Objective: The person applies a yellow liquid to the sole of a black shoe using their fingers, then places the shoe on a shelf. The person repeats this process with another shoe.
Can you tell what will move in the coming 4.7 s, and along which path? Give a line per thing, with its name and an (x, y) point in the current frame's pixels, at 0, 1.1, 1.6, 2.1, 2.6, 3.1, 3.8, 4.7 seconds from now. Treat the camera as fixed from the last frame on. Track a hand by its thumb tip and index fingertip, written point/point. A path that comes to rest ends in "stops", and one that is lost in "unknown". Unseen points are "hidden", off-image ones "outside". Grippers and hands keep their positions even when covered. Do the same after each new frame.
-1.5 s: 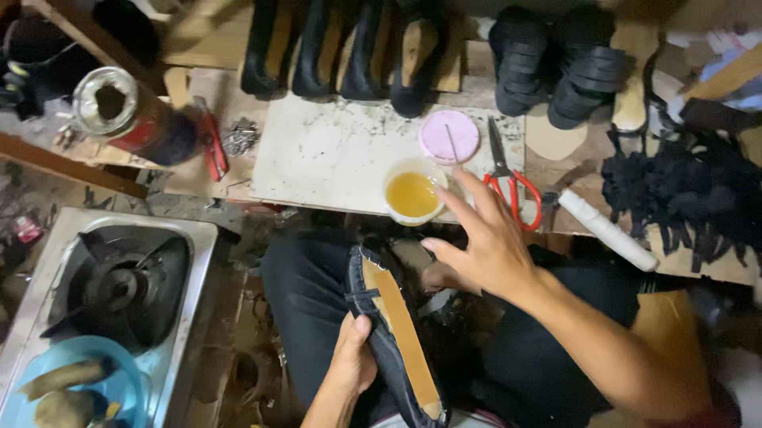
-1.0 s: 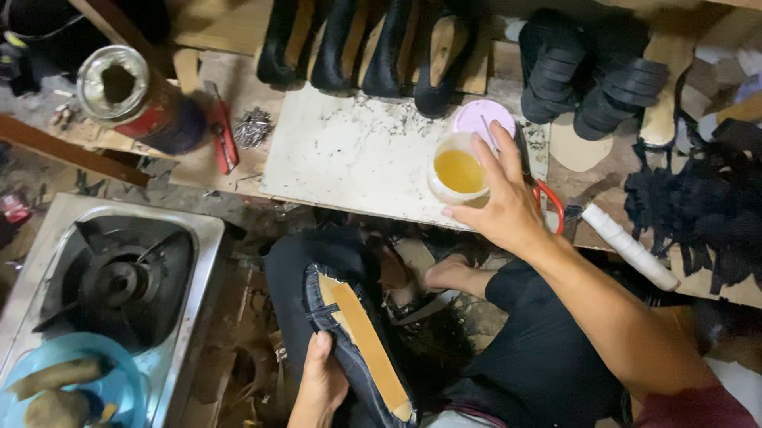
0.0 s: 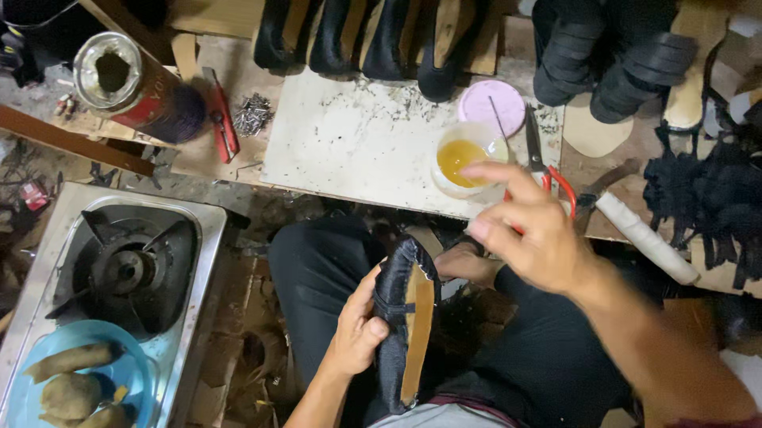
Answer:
black shoe with tan sole on a last: (407, 323) (424, 339) (424, 337) (392, 322) (403, 336) (425, 338) (424, 344) (392, 314)
left hand: (380, 325)/(391, 261) (415, 343)/(420, 276) (420, 323)/(422, 271) (357, 292)/(380, 266) (374, 316)/(381, 268) (407, 316)/(414, 267) (401, 307)/(415, 270) (363, 318)/(373, 274)
right hand: (474, 234)/(475, 228) (456, 286)/(446, 268) (443, 315)/(433, 296) (458, 230)/(460, 199) (478, 191)/(487, 198) (441, 317)/(426, 289) (438, 332)/(423, 312) (469, 194)/(486, 182)

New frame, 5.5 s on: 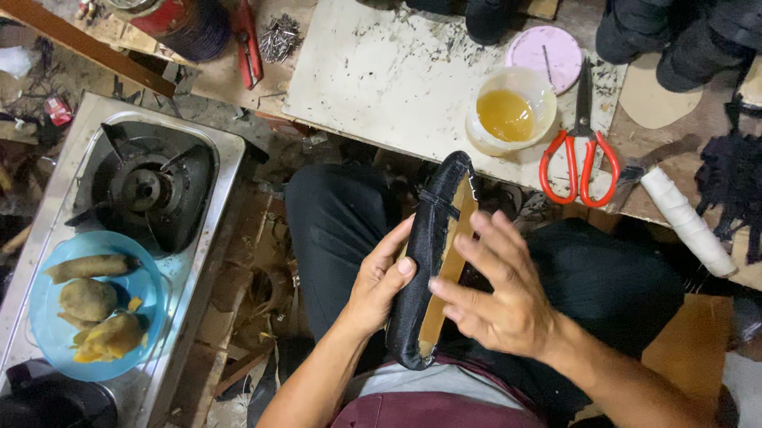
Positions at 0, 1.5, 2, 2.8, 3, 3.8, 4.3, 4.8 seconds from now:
black shoe with tan sole on a last: (432, 262) (423, 243) (411, 244) (438, 234) (440, 244) (435, 245) (363, 255) (396, 277)
left hand: (412, 263)/(419, 219) (398, 241)/(402, 209) (385, 240)/(390, 214) (410, 227)/(420, 206) (415, 232)/(428, 216) (402, 229)/(422, 213) (322, 227)/(381, 209) (353, 262)/(403, 226)
right hand: (447, 306)/(434, 284) (456, 297)/(452, 273) (469, 163)/(494, 125) (431, 347)/(415, 311) (435, 348)/(419, 321) (443, 368)/(432, 338) (458, 316)/(493, 272) (474, 161)/(497, 113)

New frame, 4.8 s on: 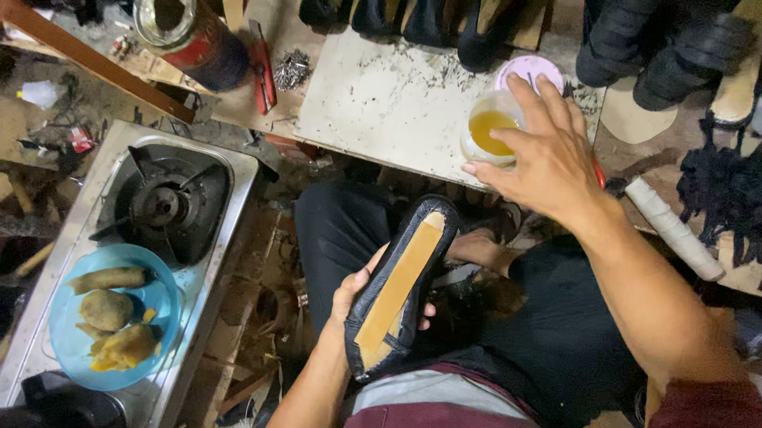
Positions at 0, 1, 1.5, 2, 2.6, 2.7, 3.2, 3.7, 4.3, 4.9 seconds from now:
black shoe with tan sole on a last: (400, 288) (422, 286) (417, 282) (417, 284) (404, 279) (407, 279) (413, 281) (418, 285) (422, 284) (429, 284)
left hand: (359, 272)/(407, 239) (394, 274)/(425, 236) (389, 269)/(418, 233) (389, 269)/(419, 234) (376, 260)/(403, 228) (377, 264)/(403, 229) (382, 269)/(408, 230) (391, 274)/(415, 234) (395, 274)/(416, 234) (402, 273)/(419, 235)
right hand: (472, 176)/(491, 133) (468, 235)/(461, 209) (476, 225)/(471, 205) (464, 232)/(458, 209) (476, 168)/(495, 131) (467, 167)/(490, 129) (475, 230)/(472, 208) (450, 264)/(438, 241) (436, 277)/(429, 257) (430, 293)/(424, 271)

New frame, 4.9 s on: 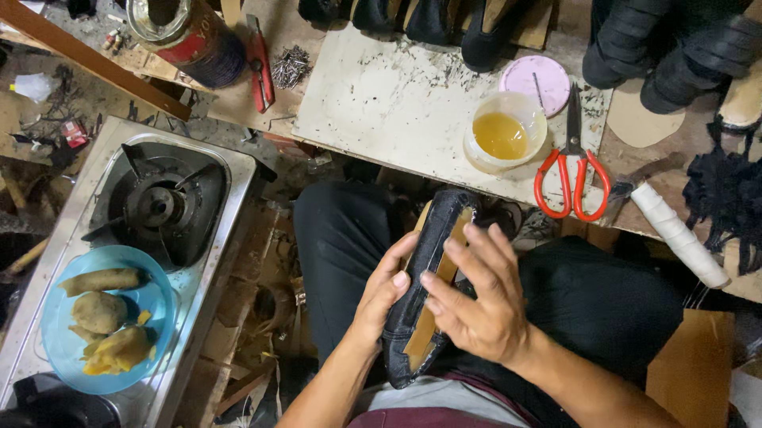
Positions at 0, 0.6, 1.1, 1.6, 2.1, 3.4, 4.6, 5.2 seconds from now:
black shoe with tan sole on a last: (429, 288) (425, 286) (428, 290) (430, 298) (405, 264) (399, 292) (430, 298) (427, 302)
left hand: (402, 276)/(419, 237) (403, 271)/(415, 237) (403, 276)/(420, 239) (410, 285)/(429, 247) (389, 298)/(369, 218) (360, 280)/(406, 255) (394, 285)/(434, 256) (392, 292)/(433, 260)
right hand: (430, 298)/(425, 276) (415, 345)/(407, 326) (438, 300)/(431, 274) (450, 284)/(442, 260) (452, 331)/(452, 255) (469, 179)/(497, 141) (503, 257)/(487, 217) (480, 268)/(470, 225)

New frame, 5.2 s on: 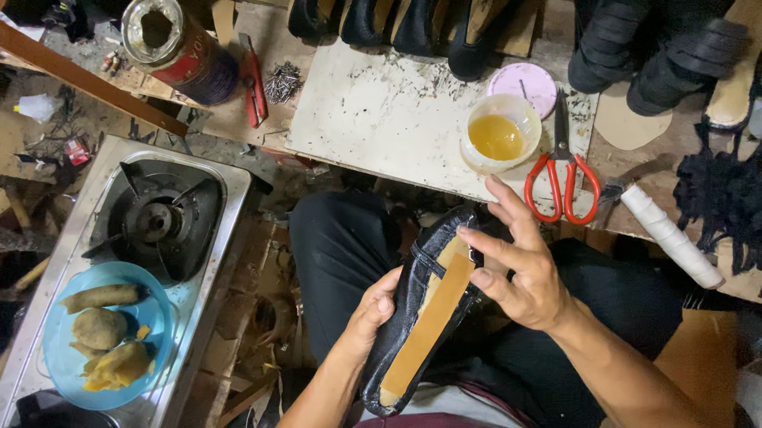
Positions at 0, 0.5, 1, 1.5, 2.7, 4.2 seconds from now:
black shoe with tan sole on a last: (423, 310) (423, 307) (413, 292) (405, 296) (419, 300) (420, 305)
left hand: (387, 301)/(429, 267) (395, 299)/(416, 258) (396, 296)/(398, 250) (373, 295)/(398, 254) (384, 292)/(423, 258) (390, 293)/(422, 260)
right hand: (473, 275)/(462, 233) (449, 281)/(442, 257) (490, 177)/(504, 148) (466, 182)/(492, 148) (475, 267)/(459, 231) (450, 287)/(443, 263)

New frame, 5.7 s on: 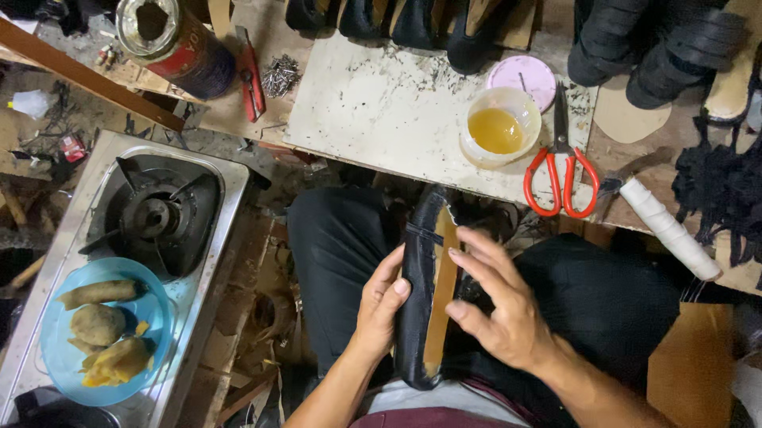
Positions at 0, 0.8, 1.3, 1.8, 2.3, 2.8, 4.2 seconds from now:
black shoe with tan sole on a last: (427, 289) (408, 252) (403, 255) (420, 254) (412, 249) (411, 251) (421, 256)
left hand: (405, 283)/(413, 246) (389, 276)/(374, 230) (382, 282)/(367, 229) (393, 284)/(376, 231) (389, 283)/(368, 228) (379, 284)/(363, 228) (391, 283)/(378, 232)
right hand: (447, 308)/(454, 253) (431, 351)/(464, 269) (426, 355)/(465, 281) (461, 340)/(489, 270) (459, 332)/(479, 263) (465, 333)/(477, 266) (464, 333)/(468, 275)

